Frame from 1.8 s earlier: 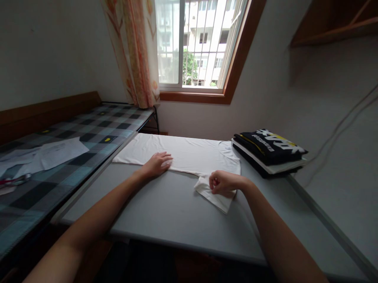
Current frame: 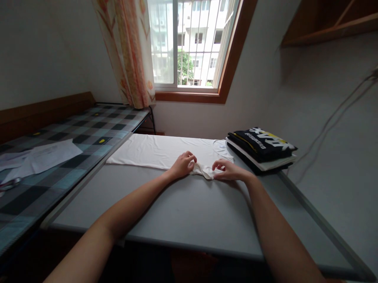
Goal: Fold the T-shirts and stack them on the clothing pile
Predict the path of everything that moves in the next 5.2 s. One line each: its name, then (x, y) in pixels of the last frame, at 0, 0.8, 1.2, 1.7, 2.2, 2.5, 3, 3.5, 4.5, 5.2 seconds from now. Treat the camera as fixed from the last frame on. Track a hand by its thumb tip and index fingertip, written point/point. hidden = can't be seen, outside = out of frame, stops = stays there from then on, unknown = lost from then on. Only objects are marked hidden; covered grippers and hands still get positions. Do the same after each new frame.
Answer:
left hand: (193, 164)/(197, 163) (195, 169)/(199, 164) (195, 168)/(199, 164) (193, 162)/(189, 163) (188, 159)/(191, 154) (189, 161)/(191, 158) (195, 173)/(195, 168) (191, 174)/(195, 173) (192, 164)/(194, 157) (137, 157)/(137, 152)
right hand: (214, 178)/(213, 173) (223, 156)/(223, 157) (217, 163)/(218, 165) (214, 161)/(210, 161) (213, 159)/(213, 147) (220, 159)/(220, 162) (223, 162)/(225, 163) (228, 166)/(228, 166) (200, 167)/(201, 158) (208, 169)/(208, 163)

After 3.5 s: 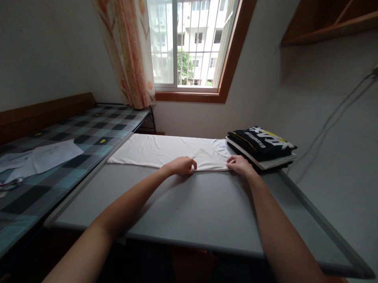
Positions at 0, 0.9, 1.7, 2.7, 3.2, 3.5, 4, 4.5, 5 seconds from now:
left hand: (191, 173)/(196, 172) (192, 163)/(194, 156) (137, 157)/(138, 152) (125, 162)/(132, 159) (112, 158)/(117, 157) (105, 169)/(105, 168) (107, 155)/(107, 152) (118, 151)/(117, 147) (119, 149)/(118, 145)
right hand: (228, 165)/(228, 165) (200, 166)/(201, 157) (208, 168)/(208, 162) (227, 172)/(221, 169) (231, 168)/(227, 168) (236, 178)/(234, 177) (234, 165)/(232, 164) (228, 162)/(227, 159) (234, 160)/(231, 158)

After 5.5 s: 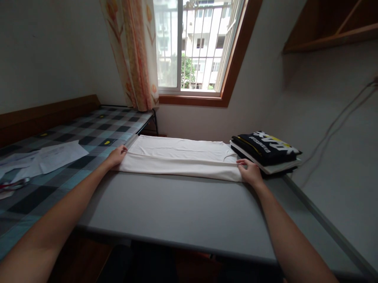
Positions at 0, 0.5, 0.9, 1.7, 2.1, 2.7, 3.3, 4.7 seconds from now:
white T-shirt: (181, 159) (181, 158) (181, 158) (181, 158) (181, 158) (181, 168) (183, 173) (184, 173)
left hand: (126, 152)/(127, 152) (126, 151)/(128, 150) (133, 151)/(131, 146) (161, 157)/(160, 155) (166, 162)/(164, 152) (162, 175)/(161, 163) (173, 163)/(174, 160) (173, 164)/(174, 159)
right hand: (239, 165)/(235, 163) (239, 166)/(235, 163) (237, 163)/(235, 160) (238, 164)/(237, 163) (209, 169)/(211, 161) (213, 187)/(215, 175) (212, 151)/(213, 146) (217, 147)/(218, 156)

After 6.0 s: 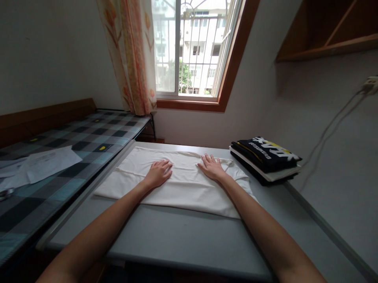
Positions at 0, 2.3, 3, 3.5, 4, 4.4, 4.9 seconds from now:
white T-shirt: (180, 178) (180, 184) (181, 185) (182, 187) (181, 174) stops
right hand: (198, 164)/(201, 156) (246, 187)/(242, 186) (206, 179)/(205, 170) (208, 186)/(209, 174) (213, 175)/(215, 167) (218, 176)/(218, 169) (235, 176)/(232, 176)

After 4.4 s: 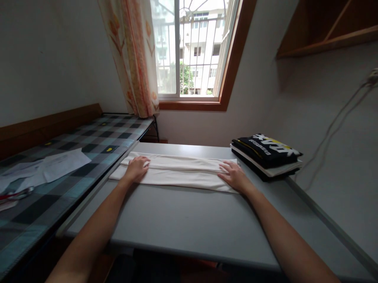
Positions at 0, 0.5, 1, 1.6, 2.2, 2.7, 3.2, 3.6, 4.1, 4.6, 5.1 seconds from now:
white T-shirt: (182, 172) (182, 172) (183, 171) (183, 172) (184, 172) (183, 173) (184, 173) (184, 173) (184, 173) (185, 174) (192, 174)
left hand: (148, 166)/(151, 162) (143, 166)/(144, 167) (136, 165)/(138, 165) (127, 166)/(129, 164) (129, 162)/(128, 161) (132, 164)/(127, 162) (127, 164)/(127, 161) (129, 167)/(127, 159) (127, 164)/(128, 157) (133, 162)/(135, 157) (171, 169)/(172, 167)
right hand: (219, 173)/(219, 167) (236, 172)/(233, 172) (236, 171)/(234, 171) (237, 172)/(236, 172) (210, 176)/(207, 167) (216, 174)/(213, 168) (227, 170)/(225, 166) (225, 171)/(223, 167) stops

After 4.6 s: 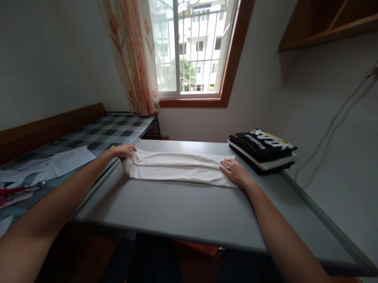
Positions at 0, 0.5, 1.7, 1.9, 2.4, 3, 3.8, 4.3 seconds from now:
white T-shirt: (182, 168) (190, 169) stops
left hand: (134, 158)/(136, 153) (170, 164)/(171, 162) (161, 175)/(166, 173) (151, 176)/(159, 173) (144, 174)/(145, 176) (159, 177)/(159, 179) (174, 160)/(172, 153) (173, 160)/(170, 155)

